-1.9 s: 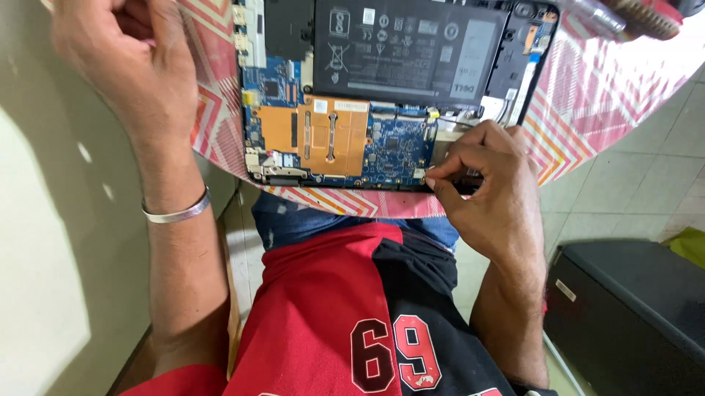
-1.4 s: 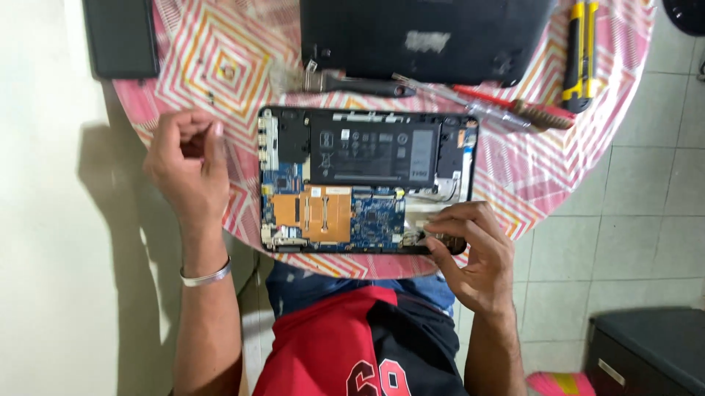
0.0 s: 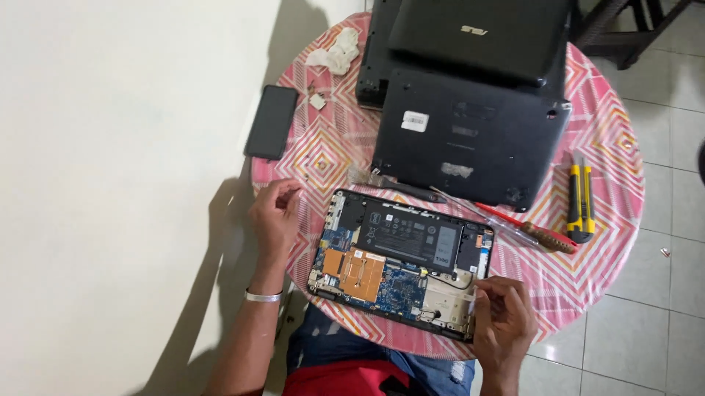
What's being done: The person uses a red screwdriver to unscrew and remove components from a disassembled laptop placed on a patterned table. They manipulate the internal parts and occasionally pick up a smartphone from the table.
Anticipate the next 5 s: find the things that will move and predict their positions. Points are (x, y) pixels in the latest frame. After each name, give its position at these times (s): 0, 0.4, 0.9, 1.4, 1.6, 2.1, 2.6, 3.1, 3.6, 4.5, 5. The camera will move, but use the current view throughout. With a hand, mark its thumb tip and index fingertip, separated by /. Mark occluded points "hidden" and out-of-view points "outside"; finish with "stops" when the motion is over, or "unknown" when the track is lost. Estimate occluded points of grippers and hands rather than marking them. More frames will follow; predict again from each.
red screwdriver: (524, 227) (524, 227) (524, 227) (524, 227) (524, 227) (527, 226) (555, 222) stops
left hand: (299, 193)/(297, 182) (298, 191)/(298, 184) (296, 189)/(299, 185) (304, 184)/(305, 183) (302, 186)/(307, 182) (309, 184)/(307, 186) (328, 184)/(329, 182) (455, 210)/(464, 214) (463, 213)/(468, 218) stops
right hand: (483, 290)/(477, 285) (482, 288)/(477, 283) (480, 288)/(476, 283) (528, 252)/(558, 223) (526, 244)/(548, 226) (540, 243)/(547, 230) (559, 244)/(567, 237) (568, 246)/(569, 236) stops

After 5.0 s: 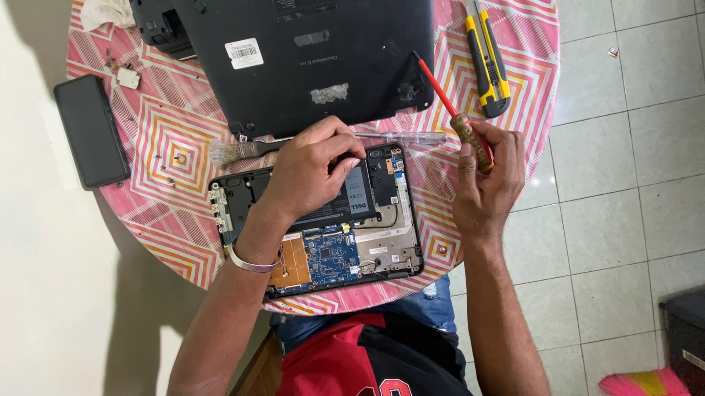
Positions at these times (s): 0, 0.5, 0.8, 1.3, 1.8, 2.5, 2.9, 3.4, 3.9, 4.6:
left hand: (354, 156)/(360, 159) (358, 158)/(358, 158) (360, 159)/(361, 160) (360, 157)/(362, 157) (361, 154)/(362, 155) (360, 155)/(361, 156) (359, 154)/(362, 156) (356, 152)/(361, 149) (354, 159)/(361, 149) (366, 224)/(357, 143)

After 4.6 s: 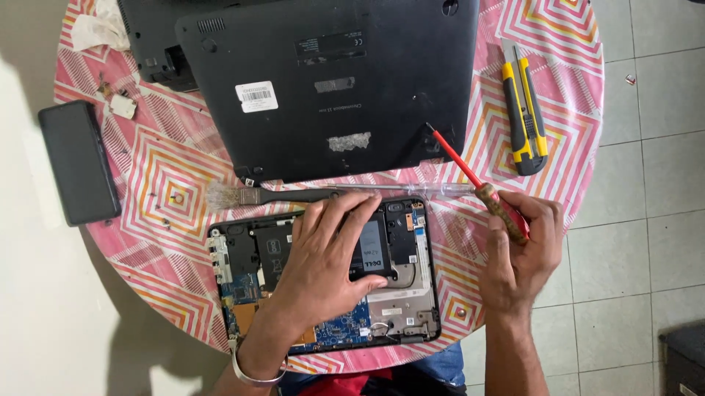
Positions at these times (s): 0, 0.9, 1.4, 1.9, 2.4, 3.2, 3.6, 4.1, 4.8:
left hand: (382, 285)/(378, 199) (390, 287)/(379, 212) (388, 284)/(383, 213) (395, 278)/(382, 204) (377, 202)/(378, 203) (378, 202)/(378, 205) (379, 201)/(378, 206) stops

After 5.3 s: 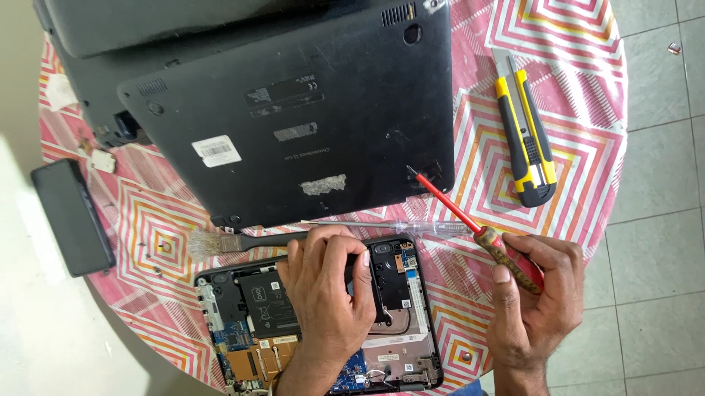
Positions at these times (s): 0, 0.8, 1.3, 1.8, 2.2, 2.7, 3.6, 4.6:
red screwdriver: (484, 234) (488, 231) (487, 232) (487, 239) (496, 316) (405, 326) (404, 324) (491, 254)
left hand: (363, 251)/(363, 255) (363, 264)/(364, 259) (365, 257)/(364, 254) (362, 259)/(362, 257) (352, 275)/(360, 263) (352, 275)/(357, 265) (352, 277)/(355, 267) (357, 275)/(351, 275)
right hand: (503, 267)/(513, 240) (509, 261)/(516, 238) (508, 263)/(517, 237) (507, 270)/(522, 244) (535, 361)/(596, 340) (431, 353)/(458, 325) (432, 356)/(466, 331) (543, 264)/(525, 230)

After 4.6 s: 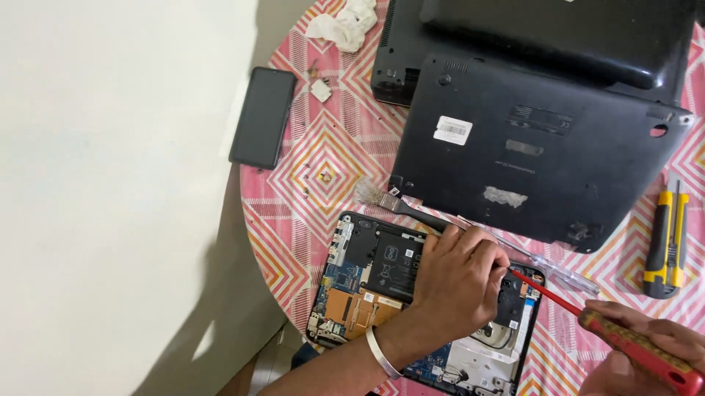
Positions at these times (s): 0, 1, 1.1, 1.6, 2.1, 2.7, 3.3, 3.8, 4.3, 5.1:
red screwdriver: (587, 318) (644, 329) (643, 330) (634, 339) (609, 347) (616, 335) (610, 326) (601, 319) (592, 315) (579, 304)
right hand: (650, 341)/(624, 312) (625, 361)/(653, 319) (662, 352)/(661, 319) (685, 346)/(693, 338) (661, 385)/outside (662, 362)/outside (662, 360)/outside (642, 351)/(695, 356) (629, 345)/(680, 351) (604, 333)/(667, 319)

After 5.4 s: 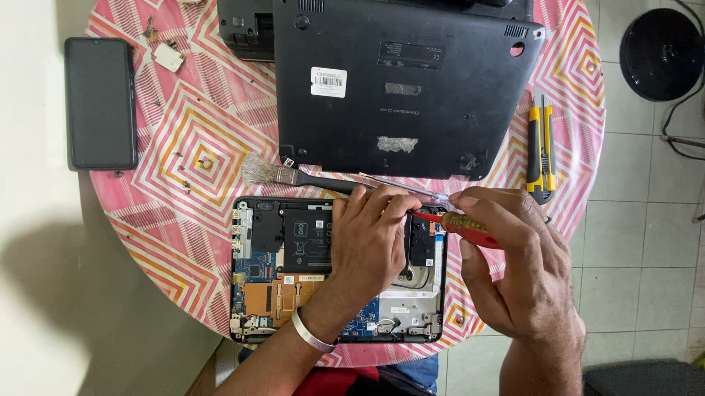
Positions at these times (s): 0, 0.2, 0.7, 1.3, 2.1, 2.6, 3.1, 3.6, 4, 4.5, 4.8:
red screwdriver: (449, 222) (449, 224) (458, 222) (457, 223) (461, 236) (450, 237) (449, 238) (449, 235) (448, 242) (452, 235) (480, 242)
right hand: (467, 236)/(467, 205) (448, 227)/(460, 208) (441, 220)/(476, 191) (500, 244)/(492, 184) (494, 256)/(497, 190) (485, 237)/(479, 175) (457, 229)/(472, 211) (457, 228)/(470, 178) (459, 248)/(468, 195) (467, 228)/(485, 177) (501, 232)/(537, 218)

